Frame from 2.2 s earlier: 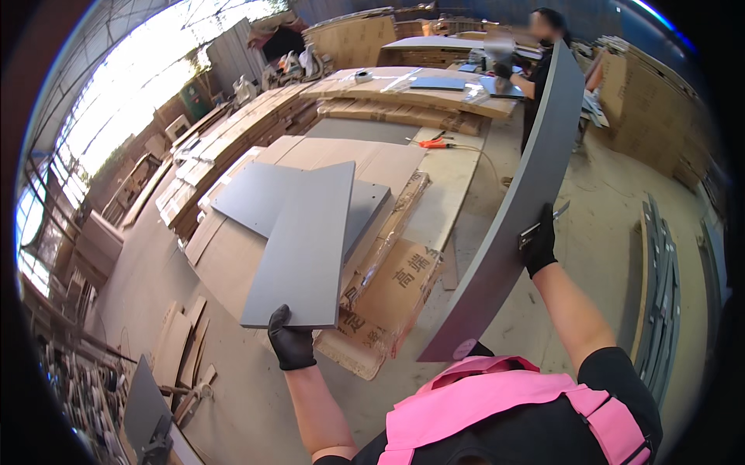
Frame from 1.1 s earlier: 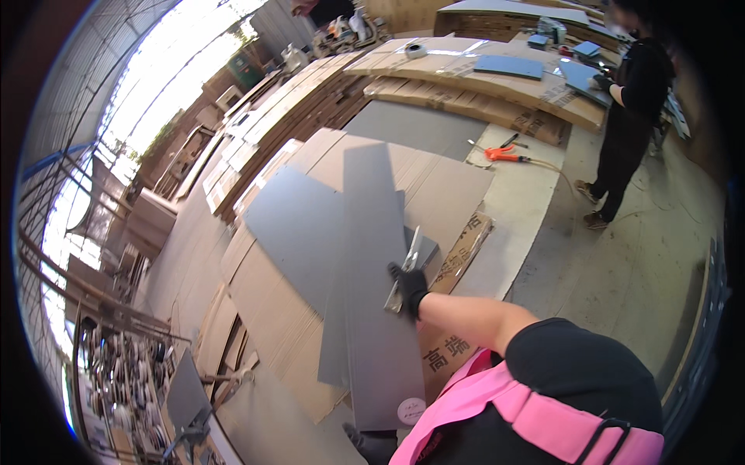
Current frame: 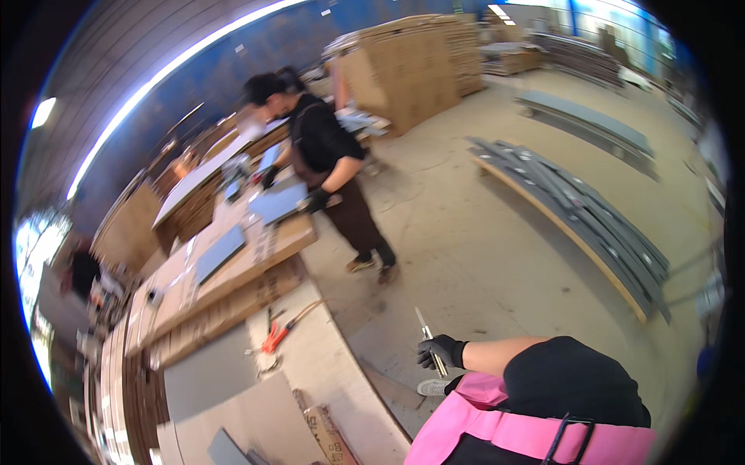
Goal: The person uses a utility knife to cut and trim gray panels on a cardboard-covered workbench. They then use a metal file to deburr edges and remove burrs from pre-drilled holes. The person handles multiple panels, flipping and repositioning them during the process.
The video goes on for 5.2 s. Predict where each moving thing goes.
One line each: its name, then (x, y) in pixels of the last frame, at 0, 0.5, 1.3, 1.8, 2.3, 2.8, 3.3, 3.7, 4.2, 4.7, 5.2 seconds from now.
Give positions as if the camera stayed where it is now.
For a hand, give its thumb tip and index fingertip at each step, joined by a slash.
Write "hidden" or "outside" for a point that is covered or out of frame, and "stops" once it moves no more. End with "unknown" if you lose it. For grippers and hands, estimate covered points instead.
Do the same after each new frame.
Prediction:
long narrow gray panel with stickers: (228, 451) outside outside outside outside outside outside outside outside outside outside
metal utility knife: (432, 344) (303, 381) (303, 373) (303, 373) (303, 373) hidden hidden hidden hidden hidden hidden
orange air blow gun: (275, 337) (275, 337) (262, 335) (296, 414) outside (276, 453) outside outside outside outside outside
right hand: (418, 346)/(417, 354) (306, 393)/(310, 395) (297, 337)/(296, 334) (343, 386)/(342, 391) (329, 436)/(315, 440) (295, 449)/(295, 449) outside outside outside outside outside

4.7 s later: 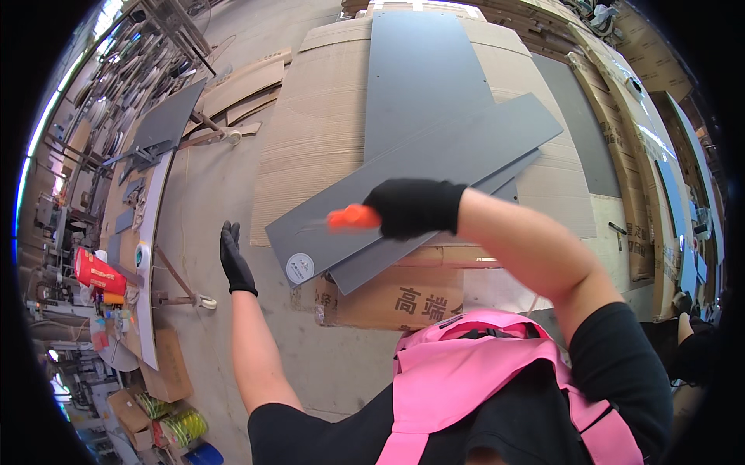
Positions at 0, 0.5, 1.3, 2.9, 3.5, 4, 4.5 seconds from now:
long narrow gray panel with stickers: (419, 169) (457, 158) (509, 145) (495, 154) (468, 181) (423, 198) (422, 196)
orange air blow gun: (355, 217) (503, 222) (570, 248) (583, 203) (520, 208) (449, 197) (542, 157)
left hand: (223, 233)/(227, 222) (367, 205)/(354, 176) (421, 192)/(393, 162) (404, 155)/(401, 137) (389, 183)/(389, 163) (384, 255)/(371, 227) (337, 223)/(309, 205)
right hand: (393, 223)/(395, 225) (530, 245)/(532, 244) (558, 276)/(555, 269) (577, 231)/(573, 226) (555, 210)/(551, 206) (468, 221)/(458, 209) (554, 181)/(552, 175)

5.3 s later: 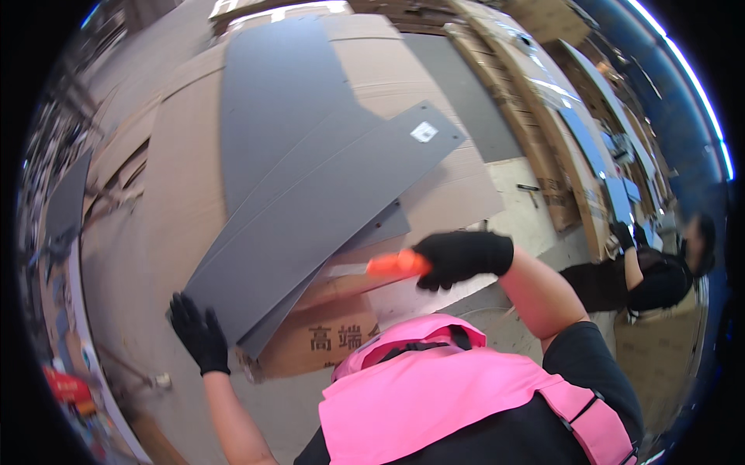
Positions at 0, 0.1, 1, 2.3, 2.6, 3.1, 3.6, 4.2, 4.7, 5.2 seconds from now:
long narrow gray panel with stickers: (317, 215) (314, 214) (338, 175) (346, 172) (354, 185) (419, 192) (365, 200) (338, 210) stops
metal utility knife: hidden hidden (483, 217) (424, 130) (435, 179) (476, 192) (486, 187) (484, 173) (486, 165) (486, 177)
orange air blow gun: (398, 265) (458, 199) (510, 201) (518, 207) stops
left hand: (207, 309)/(183, 291) (223, 298)/(198, 278) (321, 193)/(311, 166) (329, 227)/(312, 205) (295, 211)/(277, 194) (422, 203)/(414, 175) (310, 189)/(296, 168) (316, 189)/(301, 170) (319, 190)/(305, 170) unknown
right hand: (432, 281)/(424, 268) (469, 234)/(467, 225) (512, 212)/(520, 203) (428, 141)/(430, 137) (438, 189)/(440, 187) (465, 197)/(465, 199) (489, 177)/(473, 175) (482, 179)/(475, 173) (464, 164)/(462, 162) (462, 180)/(459, 180)

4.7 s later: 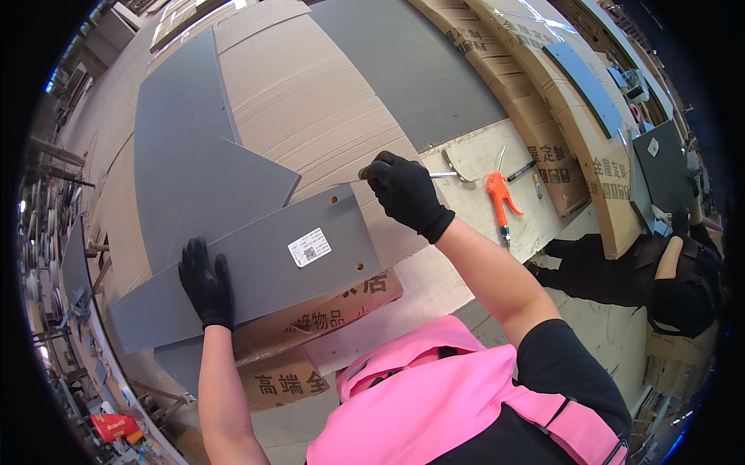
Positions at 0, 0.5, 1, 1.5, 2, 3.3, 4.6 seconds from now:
long narrow gray panel with stickers: (248, 267) (249, 269) (251, 271) (251, 269) (250, 268) (257, 242) (234, 281)
metal utility knife: (407, 176) (409, 195) (422, 232) (417, 192) (446, 308) (288, 310) (219, 371)
right hand: (374, 180)/(368, 180) (373, 205)/(369, 206) (388, 244)/(377, 241) (384, 208)/(382, 210) (445, 282)/(430, 280) (308, 312)/(293, 294) (221, 374)/(202, 371)

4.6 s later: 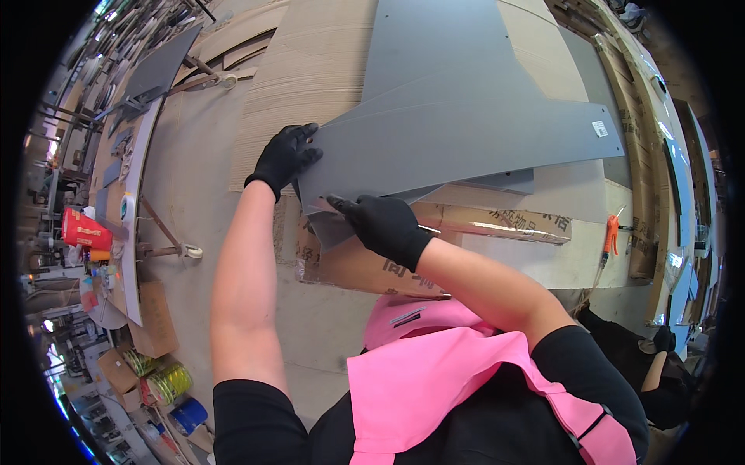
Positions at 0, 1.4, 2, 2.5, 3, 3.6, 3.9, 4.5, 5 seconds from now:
long narrow gray panel with stickers: (466, 145) (465, 139) (504, 106) (500, 110) (505, 111) (490, 134) (525, 156) (530, 143) (517, 146)
metal utility knife: (370, 215) (471, 280) (544, 184) (552, 257) (492, 272) (547, 249) (577, 239) (578, 207) (571, 173)
left hand: (319, 153)/(312, 127) (383, 231)/(360, 209) (465, 224)/(464, 227) (469, 203)/(472, 205) (458, 173)/(470, 181) (495, 190)/(500, 193) (527, 193)/(531, 200) (513, 159)/(528, 174) (520, 182)/(516, 187)
right hand: (363, 221)/(340, 203) (476, 273)/(457, 261) (537, 189)/(532, 170) (538, 259)/(540, 236) (488, 271)/(488, 249) (554, 244)/(545, 234) (589, 227)/(581, 214) (587, 196)/(581, 189) (582, 151)/(576, 144)

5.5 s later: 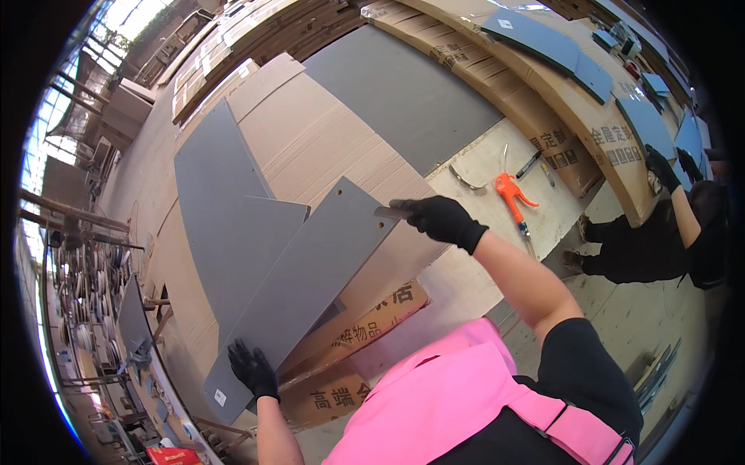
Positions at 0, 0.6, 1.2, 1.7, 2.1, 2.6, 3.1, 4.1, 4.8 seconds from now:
long narrow gray panel with stickers: (297, 291) (303, 292) (305, 298) (287, 314) (273, 328) (297, 289) (299, 285) (296, 272) (294, 261)
metal utility knife: (407, 214) (358, 291) (348, 298) (292, 364) (276, 403) (346, 383) (427, 321) (415, 241) (403, 244)
left hand: (255, 350)/(237, 340) (257, 350)/(237, 339) (235, 383)/(218, 378) (227, 390)/(207, 381) (240, 390)/(224, 375) (230, 398)/(225, 386) (267, 334)/(255, 317) (262, 326)/(249, 310) (261, 320)/(247, 306)
right hand: (410, 218)/(391, 200) (360, 288)/(333, 277) (349, 305)/(334, 290) (298, 367)/(279, 358) (277, 404)/(259, 400) (335, 380)/(325, 362) (418, 323)/(438, 278) (411, 235)/(421, 212) (400, 232)/(406, 212)

